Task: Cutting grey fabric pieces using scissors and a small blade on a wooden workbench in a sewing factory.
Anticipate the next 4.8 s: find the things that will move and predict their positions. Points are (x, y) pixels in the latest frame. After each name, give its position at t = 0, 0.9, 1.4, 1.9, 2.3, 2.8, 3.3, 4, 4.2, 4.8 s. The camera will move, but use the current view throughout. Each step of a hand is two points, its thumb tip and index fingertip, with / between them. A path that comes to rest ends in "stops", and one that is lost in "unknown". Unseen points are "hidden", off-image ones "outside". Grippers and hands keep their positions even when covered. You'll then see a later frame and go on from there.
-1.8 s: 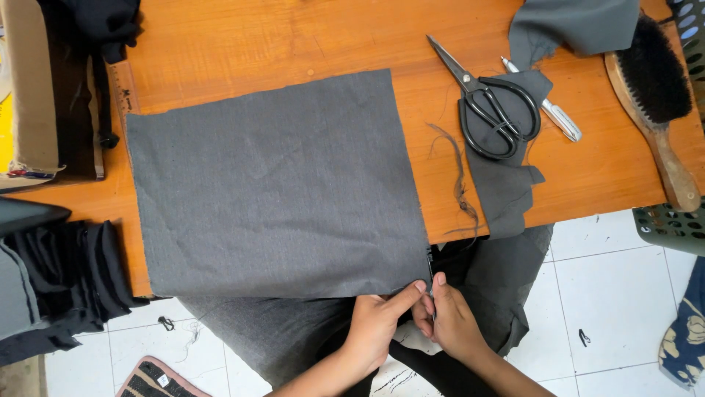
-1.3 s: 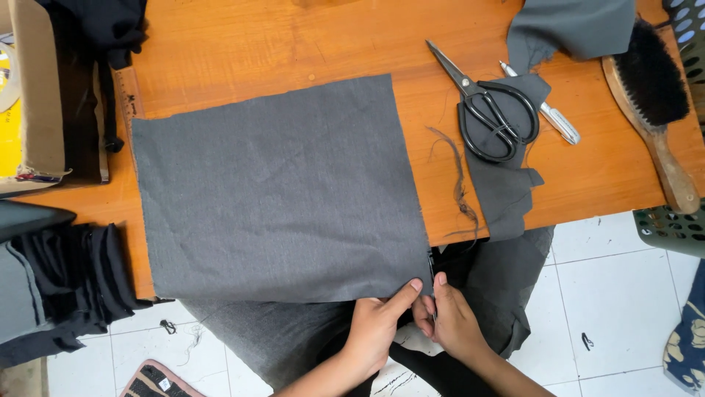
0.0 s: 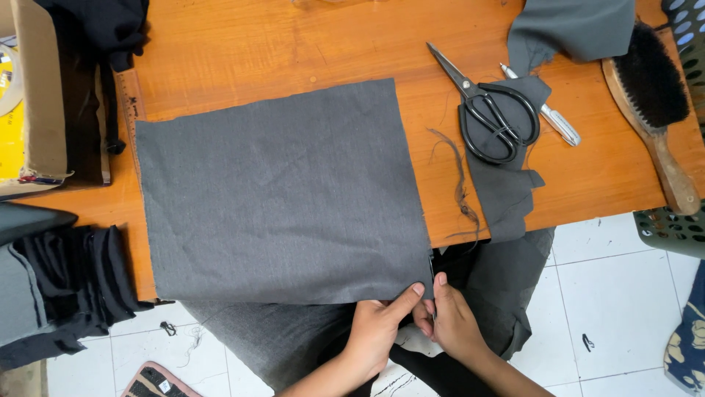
large folded grey fabric piece: (283, 203) (285, 204) (286, 205) (288, 206) (290, 208) (288, 208) (288, 210) (291, 212) stops
left hand: (422, 285)/(430, 317) (423, 291)/(428, 325) (425, 293)/(429, 325) (425, 297)/(430, 326) (425, 297)/(429, 326) (426, 299)/(430, 329) (426, 302)/(431, 329) (428, 307)/(430, 331) (428, 309)/(429, 328) (429, 312)/(435, 320)
right hand: (438, 272)/(428, 332) (439, 270)/(429, 325) (439, 268)/(431, 326) (438, 267)/(429, 327) (437, 266)/(428, 329) (439, 268)/(430, 327) (440, 269)/(431, 326) (442, 269)/(431, 324) (444, 270)/(433, 321) (446, 267)/(438, 316)

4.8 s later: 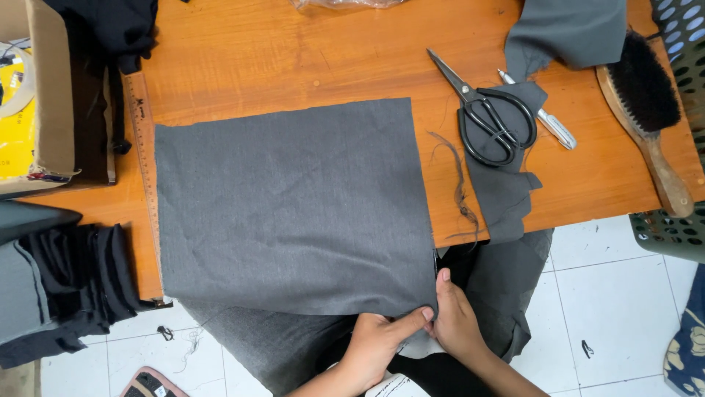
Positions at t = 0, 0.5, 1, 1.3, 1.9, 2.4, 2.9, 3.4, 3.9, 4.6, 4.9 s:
left hand: (428, 311)/(433, 319) (429, 313)/(432, 323) (431, 316)/(434, 325) (430, 318)/(434, 324) (430, 324)/(434, 325) (429, 328)/(434, 325) (430, 328)/(434, 321) (430, 328)/(433, 316) (431, 331)/(432, 313) (433, 330)/(431, 309) (431, 330)/(428, 305)
right hand: (444, 268)/(436, 316) (444, 270)/(435, 316) (445, 270)/(435, 316) (445, 270)/(436, 315) (446, 271)/(425, 303) (447, 272)/(437, 281) (447, 271)/(436, 278) (448, 269)/(430, 279) (448, 270)/(430, 278) unknown

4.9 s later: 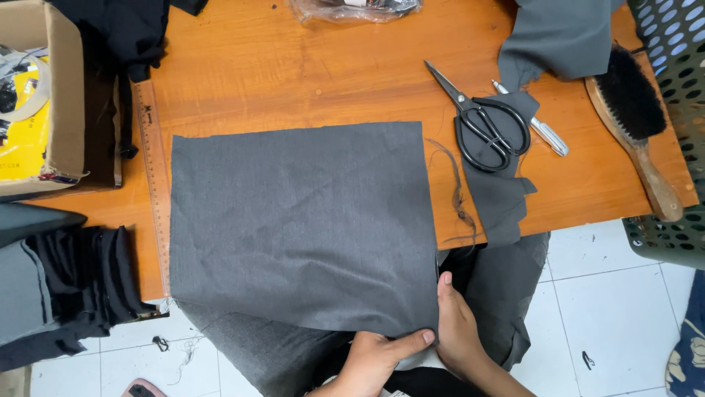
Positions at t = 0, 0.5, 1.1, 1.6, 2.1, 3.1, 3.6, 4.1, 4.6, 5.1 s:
left hand: (430, 331)/(426, 307) (431, 333)/(425, 304) (429, 334)/(427, 310) (429, 336)/(427, 310) (429, 339)/(426, 314) (428, 344)/(424, 316) (428, 347)/(420, 317) (427, 350)/(424, 321) (430, 354)/(428, 329) (431, 356)/(430, 335)

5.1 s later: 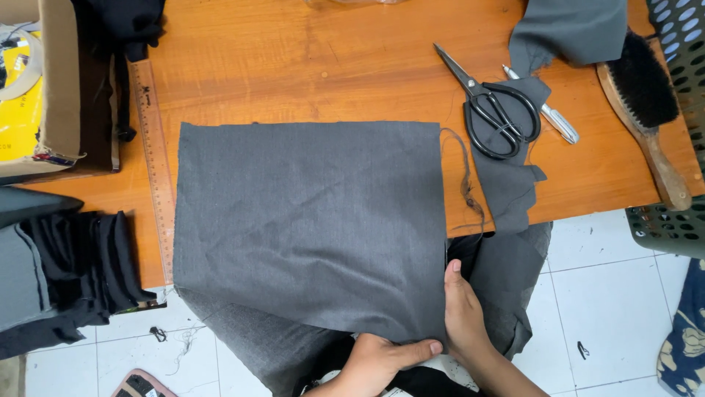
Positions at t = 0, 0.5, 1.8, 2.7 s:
left hand: (440, 343)/(437, 323) (440, 346)/(435, 321) (438, 352)/(435, 326) (436, 360)/(431, 330)

